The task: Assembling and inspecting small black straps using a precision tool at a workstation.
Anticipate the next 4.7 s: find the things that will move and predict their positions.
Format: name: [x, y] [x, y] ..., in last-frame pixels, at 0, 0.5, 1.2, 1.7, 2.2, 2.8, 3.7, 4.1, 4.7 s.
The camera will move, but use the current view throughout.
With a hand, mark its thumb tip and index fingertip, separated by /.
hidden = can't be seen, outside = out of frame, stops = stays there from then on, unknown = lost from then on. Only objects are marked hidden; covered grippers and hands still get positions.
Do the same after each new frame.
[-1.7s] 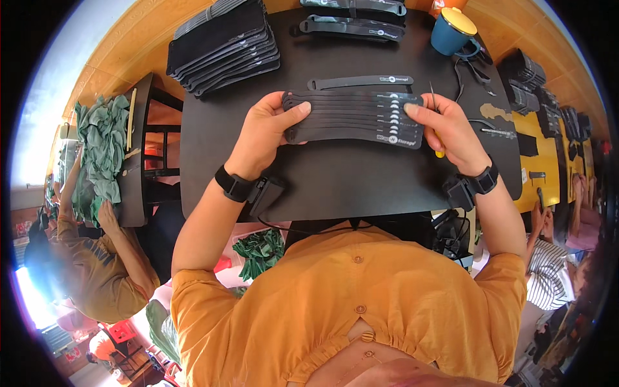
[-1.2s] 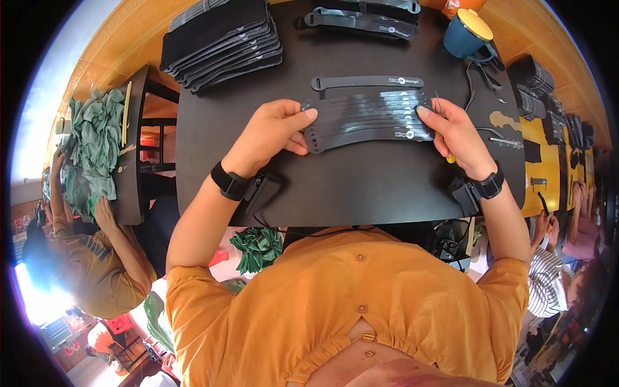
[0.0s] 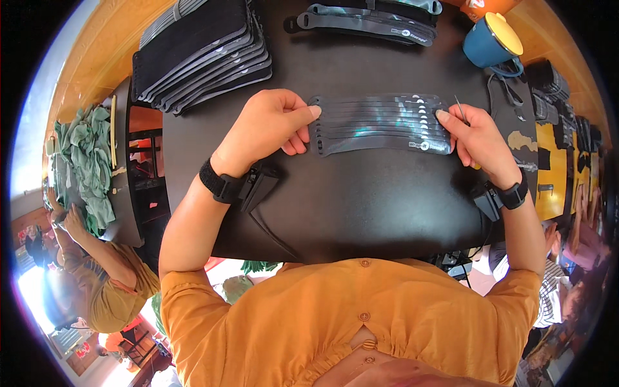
fanned sheet of black straps: [379, 123] [380, 124] [380, 124] [378, 124] [377, 121] [385, 114] [401, 146] [349, 171] [286, 142]
yellow-handled awl: [466, 131] [463, 129] [464, 128] [462, 128] [457, 120] [453, 113] [477, 137] [470, 153] [423, 146]
left hand: [317, 110]/[307, 124] [315, 114]/[305, 127] [318, 115]/[306, 127] [315, 114]/[304, 128] [315, 112]/[302, 127] [387, 108]/[370, 83] [392, 138]/[382, 125] [313, 167]/[304, 149] [223, 143]/[221, 133]
right hand: [441, 112]/[449, 133] [439, 113]/[448, 134] [440, 113]/[448, 135] [436, 113]/[447, 137] [433, 112]/[445, 138] [432, 121]/[444, 106] [444, 138]/[446, 124] [430, 153]/[429, 136] [380, 106]/[387, 107]

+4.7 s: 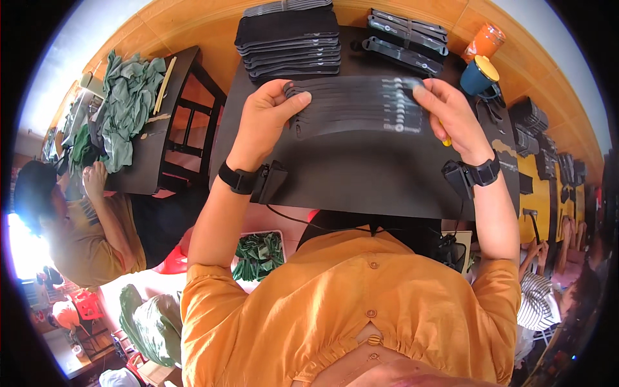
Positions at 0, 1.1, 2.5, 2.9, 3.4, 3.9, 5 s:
fanned sheet of black straps: [354, 104] [287, 26] stops
yellow-handled awl: [437, 121] [361, 33] [408, 60] hidden hidden hidden [416, 145]
left hand: [307, 94]/[304, 90] [252, 27]/[243, 37] [397, 35]/[399, 32] [404, 44]/[400, 44] [404, 46]/[395, 46] [398, 51]/[399, 45] [392, 48]/[397, 37]
right hand: [414, 92]/[416, 98] [332, 19]/[341, 30] [405, 72]/[408, 58] [406, 73]/[405, 48] [409, 83]/[405, 71] [405, 79]/[406, 75] [418, 157]/[424, 149]

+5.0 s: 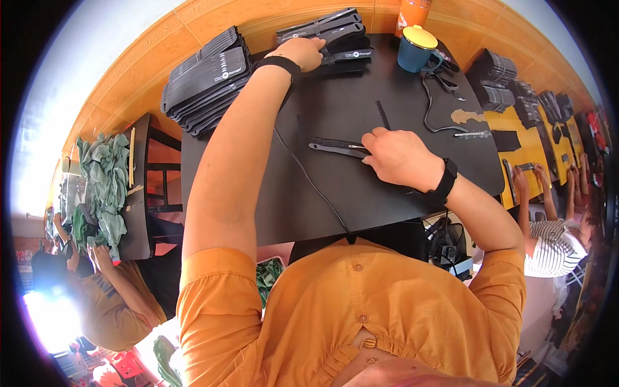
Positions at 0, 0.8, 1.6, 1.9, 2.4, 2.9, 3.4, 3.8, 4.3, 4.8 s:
yellow-handled awl: [366, 148] [338, 86] [407, 129] [459, 130] [470, 134] [469, 135] [373, 111] [365, 123] [355, 140] [353, 143]
thin stack of black straps: [356, 151] [360, 165] [360, 165] [360, 165] [362, 169] [349, 116] [335, 124] [367, 73] [263, 100] [308, 88]
plain black strap: hidden [332, 77] [382, 109] [438, 103] [457, 104] [440, 95] stops
left hand: [319, 54]/[323, 40] [317, 54]/[322, 40] [313, 56]/[321, 39] [326, 53]/[327, 41] [349, 177]/[359, 158] [337, 136]/[341, 126] [328, 123]/[348, 126] [307, 117]/[306, 103] [280, 114]/[298, 106] [318, 124]/[337, 108]
right hand: [371, 160]/[375, 149] [337, 90]/[345, 81] [403, 136]/[414, 131] [453, 132]/[462, 131] [474, 128]/[480, 122] [454, 112]/[456, 89] [343, 99]/[350, 109] [390, 79]/[382, 67] [331, 149]/[320, 124] [328, 148]/[328, 151]

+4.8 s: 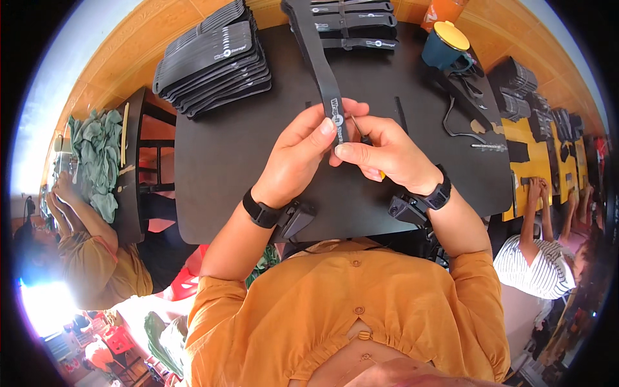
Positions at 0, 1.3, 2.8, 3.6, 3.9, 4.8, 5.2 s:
yellow-handled awl: [368, 145] [365, 143] [358, 128] [373, 145] [372, 123] [439, 99] [403, 139]
thin stack of black straps: [324, 75] [302, 63] [331, 93] [344, 105] [346, 116] [355, 148] [330, 180]
black strap with white logo: hidden hidden hidden hidden hidden [402, 104] [366, 144]
left hand: [332, 120]/[354, 102] [303, 105]/[336, 90] [327, 108]/[342, 121] [342, 127]/[321, 139] [341, 128]/[327, 141] [362, 149]/[338, 159] [354, 165]/[380, 148]
right hand: [340, 148]/[339, 150] [354, 143]/[351, 139] [358, 129]/[338, 101] [364, 125]/[344, 107] [349, 130]/[345, 109] [452, 62]/[437, 68] [375, 124]/[370, 124]

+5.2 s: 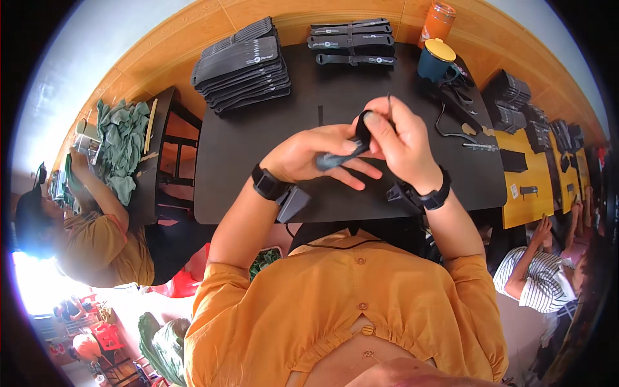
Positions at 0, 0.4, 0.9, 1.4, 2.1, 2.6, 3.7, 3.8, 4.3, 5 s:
yellow-handled awl: [393, 126] [411, 143] [486, 121] [542, 139] [422, 115] [401, 113] [423, 118] [424, 118] [421, 118] [418, 116]
thin stack of black straps: [334, 160] [351, 179] [376, 163] [343, 143] [353, 175] stops
black strap with white logo: [364, 131] [389, 132] [462, 114] [540, 122] [382, 123] [349, 124] [358, 115] stops
left hand: [353, 144]/[377, 139] [378, 166]/[386, 151] [360, 186]/[373, 174] [338, 163]/[347, 149] [350, 121]/[361, 108] [316, 140]/[315, 144] [318, 115]/[306, 123] stops
right hand: [370, 113]/[366, 116] [408, 107]/[398, 113] [502, 94]/[495, 92] [562, 124]/[553, 115] [425, 81]/[407, 87] [376, 112]/[377, 112] [405, 113]/[410, 121] [406, 112]/[411, 120] [403, 112]/[409, 121] [401, 111]/[408, 120]

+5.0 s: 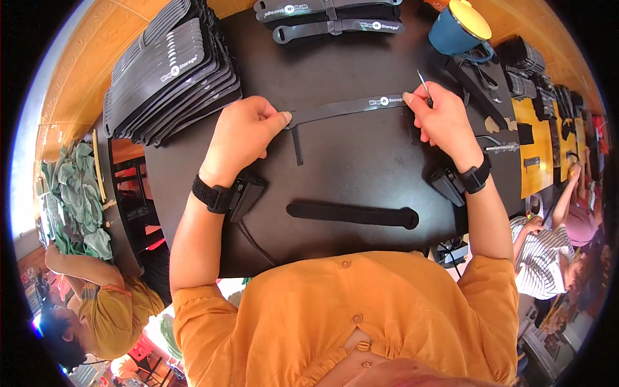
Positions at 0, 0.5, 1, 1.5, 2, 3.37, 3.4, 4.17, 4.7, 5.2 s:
yellow-handled awl: [430, 104] [428, 103] [427, 104] [428, 106] [430, 109] [417, 151] [411, 153] [409, 152] [357, 184] [363, 182]
thin stack of black straps: [353, 214] [353, 214] [353, 214] [353, 214] [353, 214] [347, 136] [354, 141] [314, 91] [301, 87] hidden
black strap with white logo: [348, 106] [347, 106] [346, 107] [344, 110] [341, 109] [356, 122] stops
right hand: [407, 97]/[415, 107] [407, 96]/[415, 108] [406, 98]/[414, 109] [405, 101]/[413, 111] [407, 102]/[411, 100] [399, 112]/[380, 109] [383, 112]/[368, 116] [390, 121]/[374, 119] [345, 189]/[343, 179] [347, 185]/[345, 174]

